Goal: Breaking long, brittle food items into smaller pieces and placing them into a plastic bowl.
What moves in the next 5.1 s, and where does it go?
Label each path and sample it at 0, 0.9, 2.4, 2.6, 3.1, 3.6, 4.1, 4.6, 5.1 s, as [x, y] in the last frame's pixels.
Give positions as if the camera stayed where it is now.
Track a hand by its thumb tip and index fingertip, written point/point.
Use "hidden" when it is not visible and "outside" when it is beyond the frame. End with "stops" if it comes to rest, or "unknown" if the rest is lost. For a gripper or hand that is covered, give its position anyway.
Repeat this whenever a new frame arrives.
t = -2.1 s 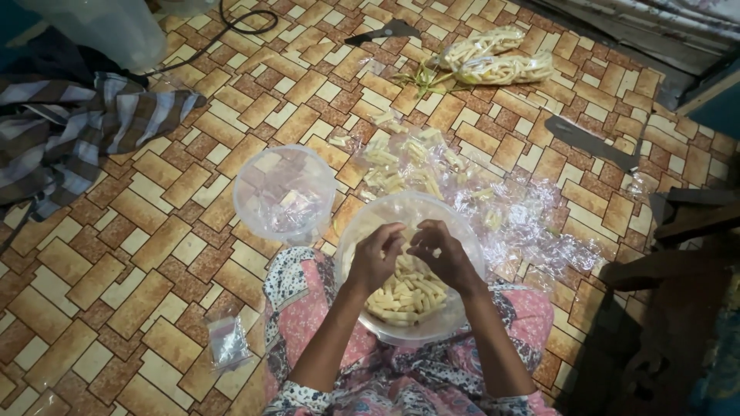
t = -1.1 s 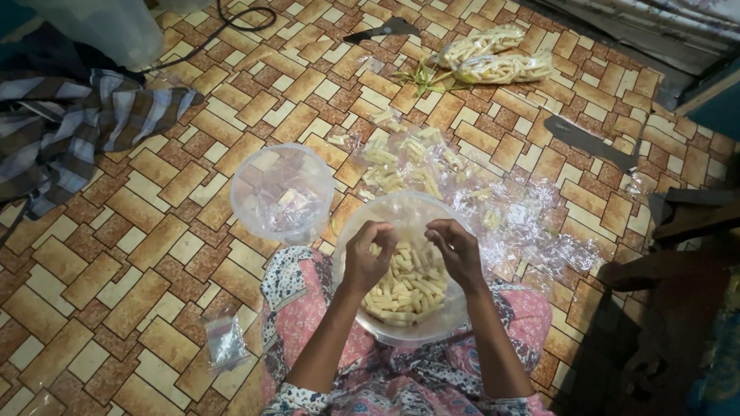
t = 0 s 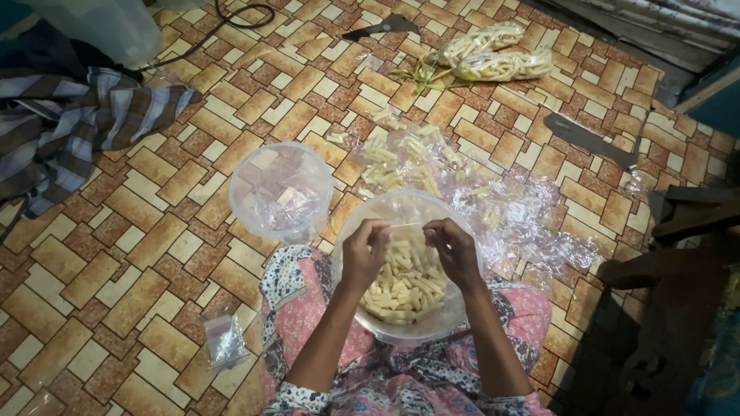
left hand: [389, 229]/[389, 230] [375, 221]/[374, 216] [411, 251]/[408, 246] [409, 248]/[407, 247] [401, 245]/[396, 247] [400, 249]/[392, 253] [391, 242]/[398, 228] [399, 241]/[397, 232] [404, 247]/[397, 244]
right hand: [428, 231]/[425, 226] [425, 231]/[423, 232] [408, 255]/[409, 247] [407, 255]/[409, 248] [413, 247]/[415, 241] [418, 244]/[406, 243] [420, 240]/[409, 243] [425, 238]/[411, 247] [428, 242]/[414, 251]

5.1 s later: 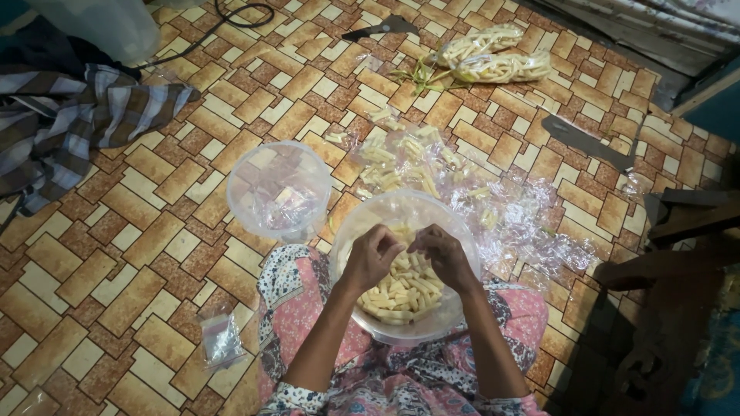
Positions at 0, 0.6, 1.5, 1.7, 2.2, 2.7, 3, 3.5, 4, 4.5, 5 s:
left hand: [403, 246]/[396, 243] [398, 238]/[389, 236] [394, 239]/[386, 230] [385, 228]/[378, 223] [389, 229]/[378, 212] [382, 228]/[385, 223] [398, 240]/[396, 227] [402, 243]/[403, 231] [396, 235]/[401, 228] [405, 249]/[404, 238] [400, 243]/[397, 241]
right hand: [427, 242]/[413, 250] [424, 244]/[413, 251] [426, 247]/[412, 251] [425, 246]/[411, 250] [421, 245]/[409, 242] [411, 249]/[414, 249] [411, 247]/[415, 250] [419, 246]/[414, 250] [420, 247]/[407, 248] [420, 251]/[409, 244] [414, 254]/[410, 255]

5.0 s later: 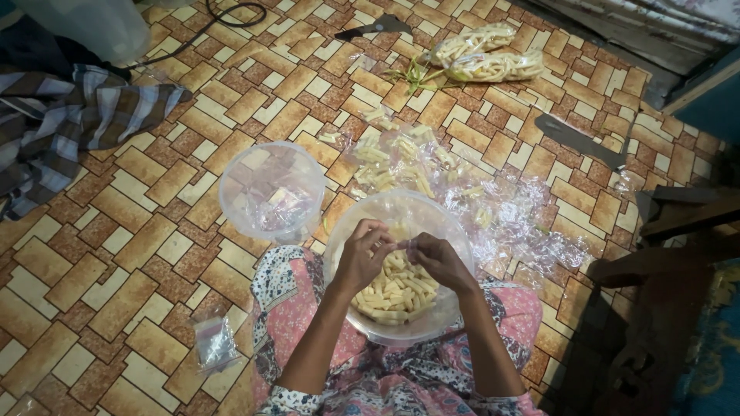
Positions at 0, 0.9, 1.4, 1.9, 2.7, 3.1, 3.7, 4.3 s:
small clear plastic bag: [401, 237] [401, 235] [394, 231] [389, 235] [389, 231] [390, 231] [392, 232] [388, 226]
left hand: [394, 243]/[391, 241] [393, 242]/[390, 240] [382, 233]/[380, 236] [381, 236]/[376, 237] [382, 237]/[380, 237] [384, 237]/[380, 238] [385, 236]/[381, 236] [379, 229]/[374, 230]
right hand: [408, 254]/[404, 255] [408, 252]/[405, 253] [405, 240]/[401, 229] [382, 263]/[384, 248] [386, 282]/[382, 266] [389, 281]/[383, 268] [387, 274]/[383, 269] [403, 234]/[397, 219]

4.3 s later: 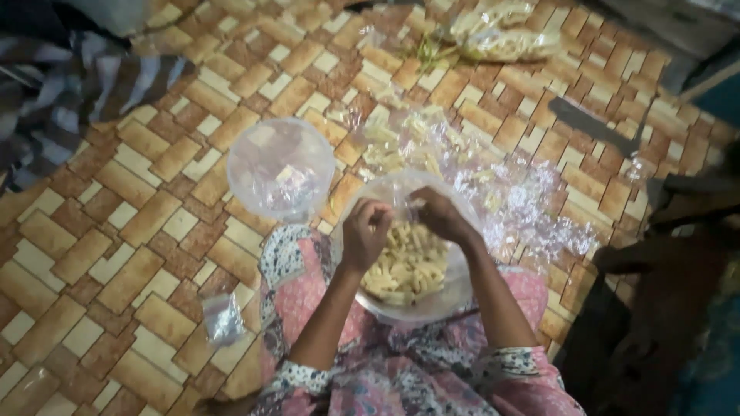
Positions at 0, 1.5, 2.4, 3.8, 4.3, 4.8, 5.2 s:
small clear plastic bag: [401, 208] [408, 211] [409, 213] [415, 210] stops
left hand: [394, 211]/[388, 212] [395, 215]/[396, 210] [404, 222]/[400, 215] [405, 224]/[403, 217] stops
right hand: [414, 216]/[409, 201] [426, 209]/[415, 203] [414, 223]/[412, 207] [427, 209]/[430, 207] [427, 205]/[428, 203] [428, 211]/[432, 190] [429, 211]/[430, 191]

